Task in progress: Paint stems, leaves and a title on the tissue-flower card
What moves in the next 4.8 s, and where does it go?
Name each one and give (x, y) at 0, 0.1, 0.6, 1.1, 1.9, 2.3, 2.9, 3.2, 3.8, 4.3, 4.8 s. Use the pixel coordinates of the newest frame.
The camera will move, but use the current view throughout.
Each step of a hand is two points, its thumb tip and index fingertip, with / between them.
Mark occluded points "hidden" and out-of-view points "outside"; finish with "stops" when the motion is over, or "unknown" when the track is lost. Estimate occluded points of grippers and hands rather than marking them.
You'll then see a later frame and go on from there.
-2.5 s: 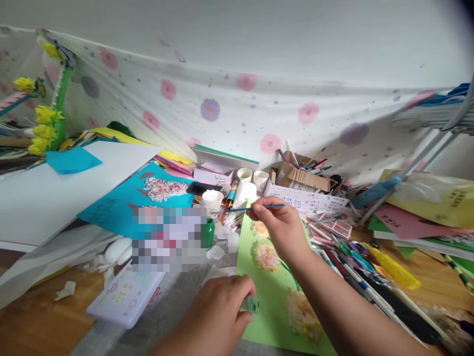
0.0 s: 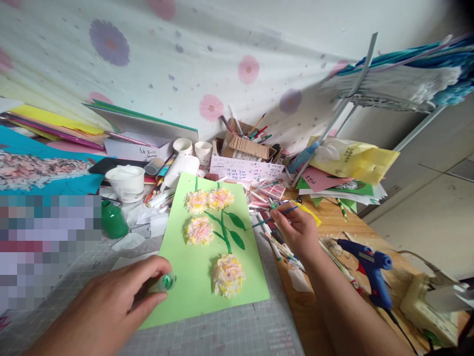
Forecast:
thin blue paintbrush: (271, 218) (270, 217) (269, 217) (269, 218) (267, 216) (262, 217) (266, 218) (266, 218) (256, 214) (262, 217) (269, 217)
right hand: (269, 209)/(272, 220) (268, 210)/(270, 219) (269, 210)/(269, 220) (270, 210)/(270, 220) (268, 210)/(267, 220) (261, 211)/(262, 220) (266, 211)/(266, 221) (265, 211)/(266, 221) (255, 211)/(253, 218) (260, 212)/(261, 222) (269, 210)/(268, 219)

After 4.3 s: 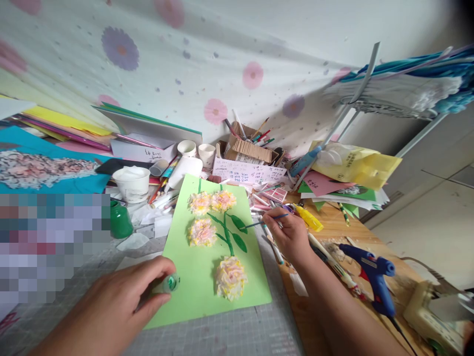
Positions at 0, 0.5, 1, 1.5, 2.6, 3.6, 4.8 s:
right hand: (263, 215)/(264, 225) (272, 213)/(271, 222) (272, 215)/(271, 225) (274, 214)/(272, 223) (272, 212)/(270, 221) (269, 211)/(269, 221) (264, 212)/(262, 217)

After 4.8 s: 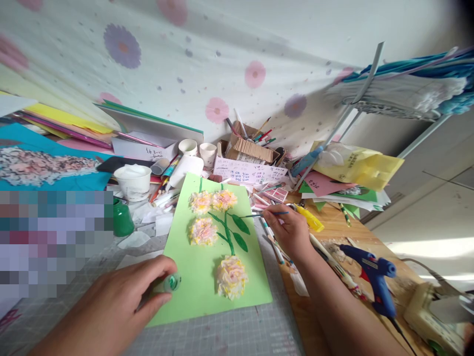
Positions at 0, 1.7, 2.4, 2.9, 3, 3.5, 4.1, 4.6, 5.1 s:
thin blue paintbrush: (262, 215) (274, 217) (162, 186) (146, 183) (154, 182) (273, 227) (252, 250) (238, 257) (234, 257)
small clear cap with green paint: (170, 284) (164, 256) (166, 273) (112, 268) (112, 266) (120, 250) (130, 246) stops
left hand: (161, 286)/(170, 280) (160, 259)/(162, 254) (151, 288)/(166, 274) (98, 279)/(112, 274) (98, 275)/(110, 271) (103, 260)/(103, 255) (155, 329)/(165, 346) (155, 328)/(168, 346) (157, 329)/(171, 340)
right hand: (265, 211)/(263, 217) (283, 213)/(273, 217) (161, 181)/(168, 194) (140, 176)/(152, 191) (159, 170)/(168, 184) (288, 217)/(281, 225) (259, 240)/(250, 253) (238, 247)/(237, 261) (234, 247)/(234, 260)

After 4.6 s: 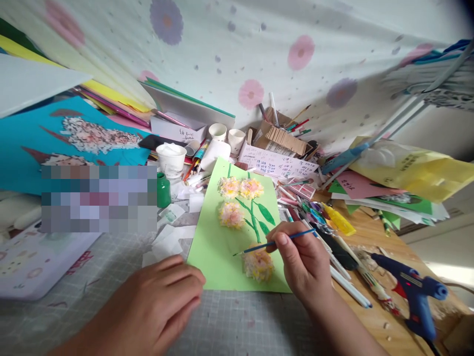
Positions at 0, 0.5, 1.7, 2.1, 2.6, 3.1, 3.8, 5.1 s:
thin blue paintbrush: (274, 243) (269, 243) (278, 251) (275, 252) (274, 247) (271, 251) (271, 248) (271, 254)
right hand: (276, 233)/(271, 246) (271, 233)/(267, 246) (282, 240)/(277, 258) (275, 239)/(274, 259) (274, 235)/(271, 252) (271, 237)/(270, 255) (272, 237)/(270, 253) (271, 240)/(270, 261)

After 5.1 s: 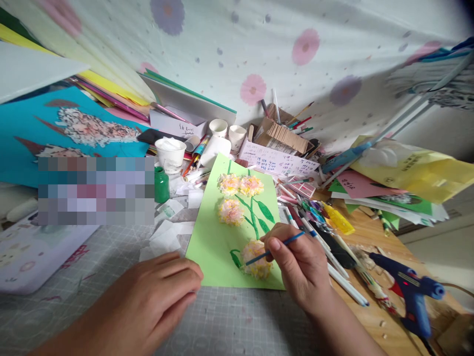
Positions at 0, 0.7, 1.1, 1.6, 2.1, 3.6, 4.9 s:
thin blue paintbrush: (271, 251) (275, 255) (271, 251) (275, 242) (273, 244) (277, 196) (280, 240)
right hand: (272, 237)/(270, 258) (271, 239)/(275, 262) (267, 238)/(267, 258) (277, 232)/(272, 245) (272, 234)/(269, 251) (292, 178)/(287, 193) (275, 232)/(274, 245)

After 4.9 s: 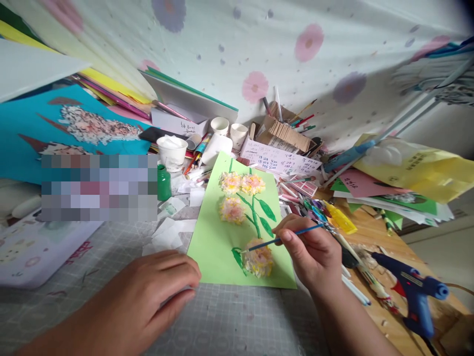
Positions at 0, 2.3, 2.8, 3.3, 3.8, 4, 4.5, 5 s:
thin blue paintbrush: (281, 238) (275, 245) (273, 246) (277, 243) (275, 243) (273, 244) stops
right hand: (276, 231)/(276, 243) (271, 235)/(277, 253) (270, 234)/(274, 254) (272, 232)/(276, 251) (271, 233)/(273, 250) (270, 233)/(274, 253) stops

